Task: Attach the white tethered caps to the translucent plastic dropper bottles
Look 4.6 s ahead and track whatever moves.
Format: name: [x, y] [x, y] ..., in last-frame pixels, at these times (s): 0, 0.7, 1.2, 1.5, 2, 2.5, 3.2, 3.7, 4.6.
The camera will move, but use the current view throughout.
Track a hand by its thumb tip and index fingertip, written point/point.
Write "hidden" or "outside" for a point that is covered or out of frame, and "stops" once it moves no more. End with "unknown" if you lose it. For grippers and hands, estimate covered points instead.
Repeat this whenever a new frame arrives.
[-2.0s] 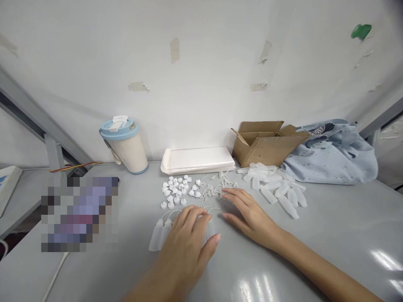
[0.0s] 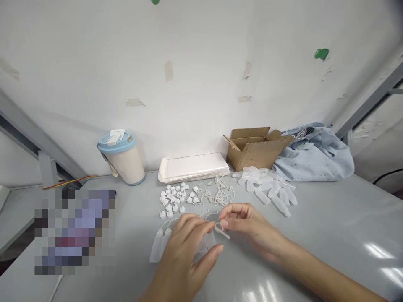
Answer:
translucent dropper bottle: hidden hidden [253, 180] [229, 200] [218, 228] [218, 237] [220, 236] [227, 232] [223, 239]
white cap tether: [221, 230] [217, 242] [213, 239] [200, 224] [198, 225] [215, 230] [207, 225] [214, 211] hidden
left hand: [213, 242]/[218, 229] [211, 242]/[216, 240] [210, 243]/[214, 240] [205, 229]/[206, 229] [207, 232]/[210, 235] [213, 237]/[219, 240] [212, 231]/[215, 245] [210, 236]/[215, 226] [216, 244]/[224, 230]
right hand: [221, 223]/[221, 222] [238, 194]/[234, 193] [248, 179]/[243, 173] [234, 201]/[235, 196] [223, 239]/[226, 226] [221, 250]/[211, 227] [222, 248]/[212, 225] [223, 223]/[216, 221] [221, 230]/[223, 237]

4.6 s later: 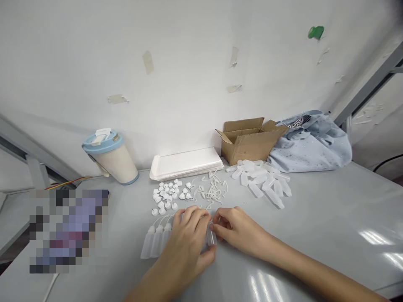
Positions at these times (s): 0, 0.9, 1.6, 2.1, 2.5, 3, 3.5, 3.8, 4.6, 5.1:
translucent dropper bottle: hidden hidden hidden hidden hidden hidden hidden [263, 193] [239, 207] [213, 223]
white cap tether: hidden hidden hidden [220, 186] [200, 211] [203, 226] [202, 228] [203, 227] [204, 228] [199, 222]
left hand: [206, 239]/[214, 225] [206, 239]/[213, 214] [196, 232]/[195, 205] [196, 232]/[194, 207] [195, 227]/[199, 215] [193, 228]/[202, 229] [193, 230]/[202, 233] [194, 231]/[202, 234] [196, 231]/[204, 235] [196, 230]/[201, 234]
right hand: [212, 224]/[214, 231] [213, 224]/[213, 227] [227, 193]/[220, 192] [226, 190]/[215, 187] [217, 222]/[198, 205] [212, 227]/[198, 217] [272, 188]/[274, 190] [266, 196]/[272, 197] [241, 204]/[243, 204] [219, 231]/[222, 220]

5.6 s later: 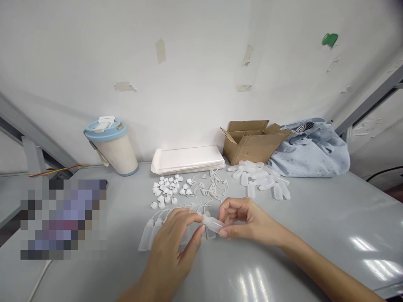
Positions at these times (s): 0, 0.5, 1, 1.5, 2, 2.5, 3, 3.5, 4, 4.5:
translucent dropper bottle: [214, 225] [214, 227] [212, 228] [213, 219] [219, 218] [217, 220] [217, 221] [217, 221] [216, 223] [215, 219]
white cap tether: [203, 216] [207, 222] [204, 222] [205, 207] [214, 203] stops
left hand: [197, 226]/[204, 225] [199, 224]/[207, 221] [204, 228]/[207, 223] [201, 228]/[204, 217] [214, 238]/[217, 220] [212, 234]/[217, 218] [211, 232]/[217, 219] [211, 232]/[212, 217] stops
right hand: [220, 236]/[223, 225] [217, 241]/[216, 224] [213, 245]/[203, 216] [212, 233]/[203, 213] [215, 220]/[212, 212] [213, 219]/[211, 216] [216, 221]/[211, 218] [215, 220]/[212, 213] [216, 220]/[213, 219] [225, 203]/[220, 206]

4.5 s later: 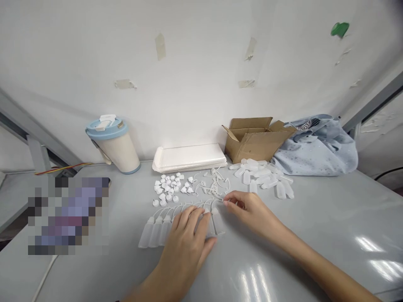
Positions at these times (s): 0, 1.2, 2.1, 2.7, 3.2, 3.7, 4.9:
white cap tether: hidden [219, 191] [225, 188] [225, 189] [225, 189] [224, 191] [220, 200]
left hand: [213, 232]/[211, 216] [213, 234]/[211, 216] [224, 252]/[225, 231] [223, 249]/[223, 230] [221, 245]/[222, 227] [218, 241]/[220, 223] [204, 208]/[204, 190]
right hand: [227, 202]/[222, 204] [231, 195]/[217, 196] [233, 187]/[228, 189] [233, 189]/[229, 190] [232, 189]/[229, 191] [230, 190]/[228, 193] [228, 199]/[225, 202]

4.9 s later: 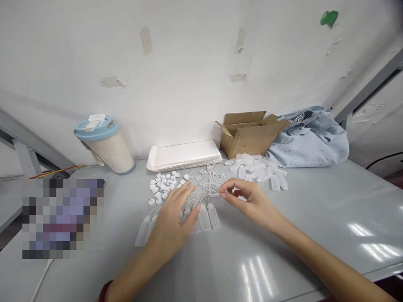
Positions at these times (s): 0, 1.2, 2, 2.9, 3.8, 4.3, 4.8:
translucent dropper bottle: hidden [243, 184] [213, 222] [209, 223] [223, 209] [226, 218] [223, 217]
white cap tether: [214, 195] [201, 214] [200, 216] [201, 215] [217, 194] hidden hidden
left hand: [199, 204]/[199, 186] [198, 220]/[204, 223] [201, 215]/[203, 218] [206, 219]/[215, 217] [220, 226]/[221, 202] [226, 225]/[226, 209] [222, 224]/[223, 211]
right hand: [222, 194]/[220, 196] [243, 187]/[253, 194] [214, 230]/[217, 226] [213, 233]/[201, 215] [221, 206]/[220, 205] [224, 209]/[220, 212] [223, 212]/[217, 210]

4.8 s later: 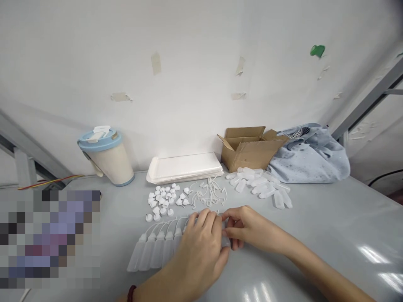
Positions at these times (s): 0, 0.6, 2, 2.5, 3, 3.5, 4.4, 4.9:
translucent dropper bottle: hidden hidden hidden [247, 188] [225, 202] [221, 211] [222, 212] [224, 214]
white cap tether: hidden hidden [194, 190] [192, 186] [203, 199] [204, 202] [205, 201] [210, 203]
left hand: [224, 246]/[225, 230] [190, 199]/[200, 203] [180, 193]/[195, 191] [184, 185]/[193, 191] [210, 197]/[211, 197] [211, 202]/[213, 203] [220, 206]/[226, 206] [220, 209]/[221, 207]
right hand: [225, 232]/[218, 230] [228, 208]/[230, 213] unknown

